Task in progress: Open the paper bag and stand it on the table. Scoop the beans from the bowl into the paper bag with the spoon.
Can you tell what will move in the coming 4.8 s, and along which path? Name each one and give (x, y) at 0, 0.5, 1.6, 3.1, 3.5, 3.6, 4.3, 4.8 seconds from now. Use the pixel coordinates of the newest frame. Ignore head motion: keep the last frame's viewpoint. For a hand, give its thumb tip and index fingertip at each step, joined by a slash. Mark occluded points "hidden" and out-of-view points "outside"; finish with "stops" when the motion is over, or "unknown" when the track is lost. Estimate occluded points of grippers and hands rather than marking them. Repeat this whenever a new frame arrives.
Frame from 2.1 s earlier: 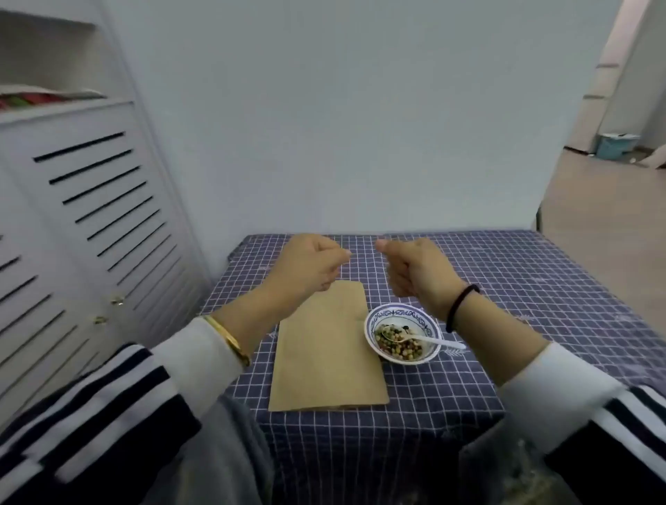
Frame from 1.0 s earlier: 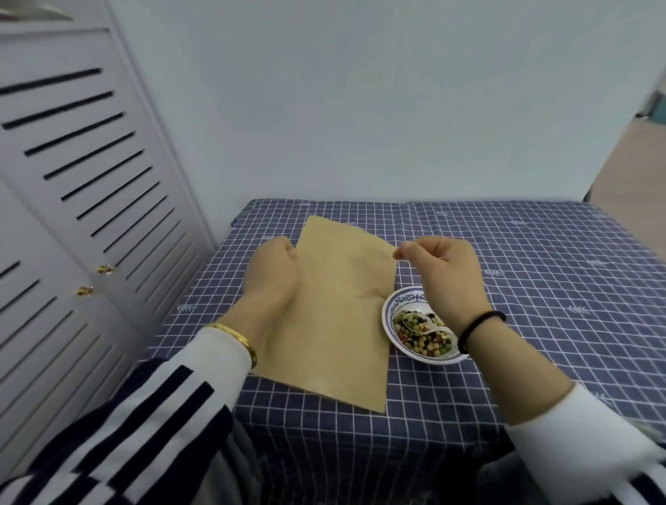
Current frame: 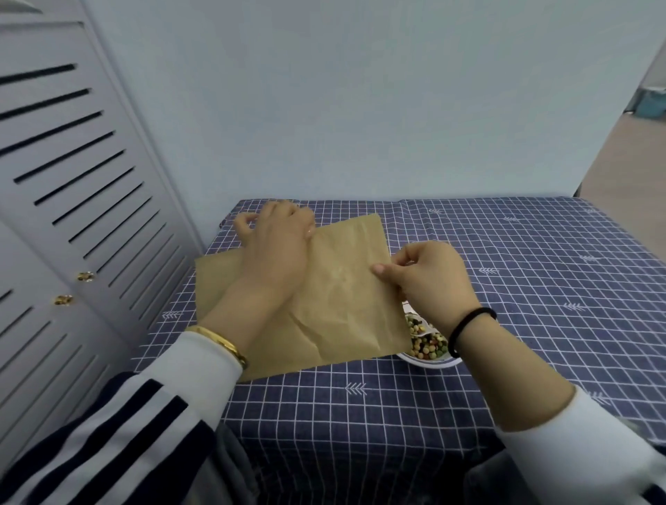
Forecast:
brown paper bag: (312, 297) (315, 277) (307, 288) (320, 296) (319, 297) (319, 297) (315, 292) (312, 291)
white plastic spoon: (425, 332) (425, 332) (425, 332) (446, 330) (461, 336) (457, 342) (445, 343) (439, 311)
left hand: (296, 226)/(309, 235) (395, 309)/(378, 242) (366, 279)/(378, 274) (377, 292)/(389, 286) (377, 290)/(389, 284) (375, 291)/(388, 284) (371, 286)/(382, 278) (370, 283)/(381, 275)
right hand: (373, 265)/(389, 279) (379, 273)/(372, 279) (446, 309)/(480, 328) (468, 329)/(465, 332) (481, 339)/(480, 347) (480, 345)/(481, 357) (470, 356)/(464, 358) (471, 324)/(471, 328)

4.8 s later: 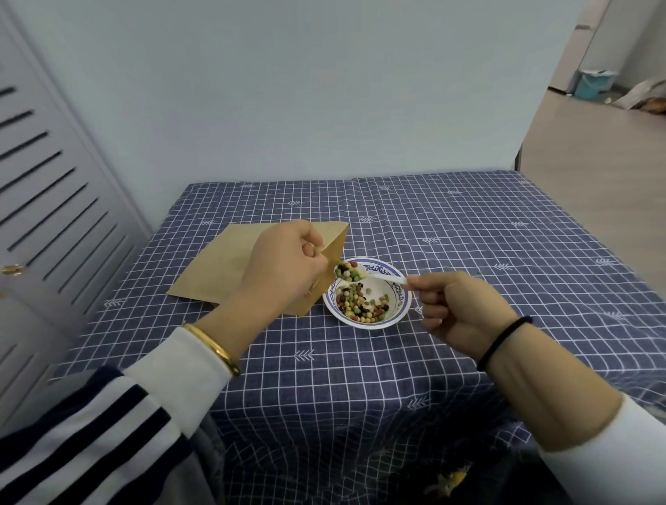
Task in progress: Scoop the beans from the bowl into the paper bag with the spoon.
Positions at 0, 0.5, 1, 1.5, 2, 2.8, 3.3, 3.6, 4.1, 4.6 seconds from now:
brown paper bag: (253, 263) (242, 260) (239, 260) (246, 263) (247, 265) (246, 264) stops
white plastic spoon: (378, 276) (323, 263) (373, 258) (378, 297) (399, 290) (377, 305) (383, 301) (383, 281) (328, 260) (348, 261)
left hand: (312, 254)/(322, 246) (303, 246)/(310, 237) (299, 248)/(307, 237) (305, 255)/(313, 245) (309, 259)/(317, 246) (308, 257)/(317, 244) (307, 257)/(316, 243) (307, 256)/(315, 242) (311, 255)/(314, 240) (308, 255)/(312, 235)
right hand: (405, 285)/(404, 288) (334, 265)/(328, 261) (405, 253)/(400, 260) (390, 292)/(386, 290) (416, 287)/(414, 291) (397, 309)/(398, 316) (404, 305)/(400, 308) (409, 287)/(404, 291) (345, 260)/(341, 258) (369, 255)/(368, 258)

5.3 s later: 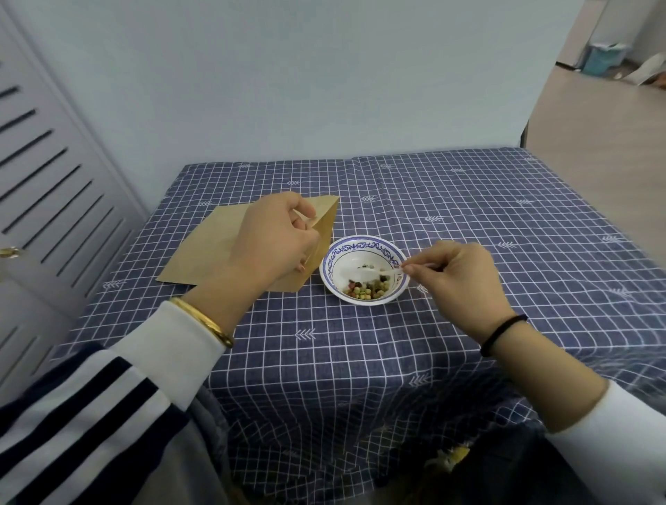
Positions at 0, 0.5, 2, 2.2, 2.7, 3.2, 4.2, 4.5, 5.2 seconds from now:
white plastic spoon: (390, 270) (401, 272) (373, 274) (388, 264) (385, 292) (374, 290) (325, 241) (309, 245) (386, 266)
left hand: (304, 237)/(315, 218) (306, 237)/(314, 215) (304, 235)/(314, 214) (304, 234)/(314, 215) (304, 237)/(314, 215) (305, 237)/(315, 215) (308, 233)/(312, 214) (301, 230)/(309, 211) (300, 223)/(301, 193)
right hand: (406, 264)/(402, 265) (420, 264)/(419, 271) (392, 269)/(387, 269) (411, 256)/(407, 258) (401, 283)/(406, 294) (397, 293)/(393, 299) (347, 235)/(348, 242) (335, 247)/(330, 240) (412, 255)/(411, 265)

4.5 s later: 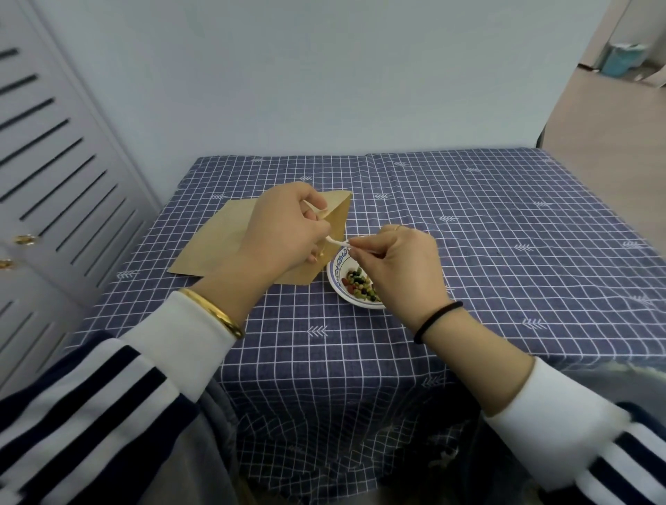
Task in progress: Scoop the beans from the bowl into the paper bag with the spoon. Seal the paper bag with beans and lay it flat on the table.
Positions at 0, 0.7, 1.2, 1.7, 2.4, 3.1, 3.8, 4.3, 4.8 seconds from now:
brown paper bag: (251, 235) (249, 229) (241, 194) (245, 168) (262, 148) (249, 193) (247, 197) (250, 200) (257, 207)
white plastic spoon: (335, 242) (408, 265) (388, 260) (357, 252) stops
left hand: (317, 227)/(325, 208) (316, 219)/(318, 189) (285, 161)/(263, 113) (266, 127)/(231, 84) (227, 70)/(154, 26) (193, 92)/(180, 104) (183, 109)/(174, 114) (206, 107)/(203, 102) (227, 117)/(231, 121)
right hand: (351, 244)/(346, 237) (429, 255)/(428, 265) (330, 246)/(348, 215) (278, 194)/(281, 194) (326, 137)/(314, 153) (317, 117)/(342, 135) (317, 123)/(339, 136) (303, 126)/(317, 131) (281, 130)/(293, 136)

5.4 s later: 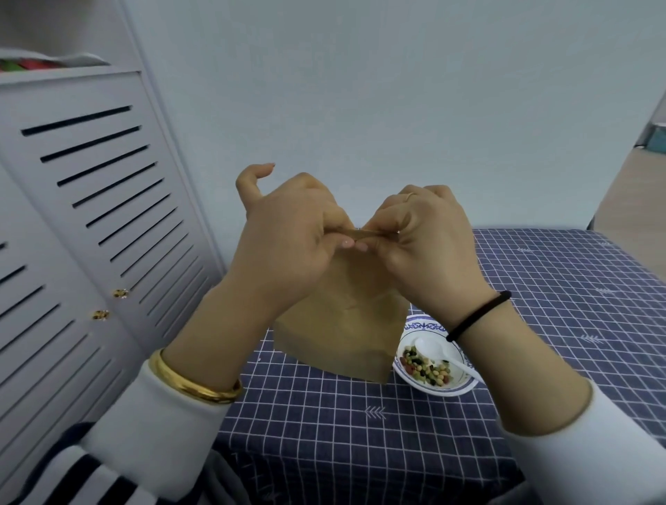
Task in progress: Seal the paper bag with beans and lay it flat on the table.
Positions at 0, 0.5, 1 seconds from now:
brown paper bag: (343, 304) (336, 292) (322, 285)
left hand: (352, 229)/(354, 237) (297, 222)/(285, 223) (270, 212)/(277, 210)
right hand: (356, 235)/(360, 243) (384, 218)/(420, 236) (381, 255)/(391, 275)

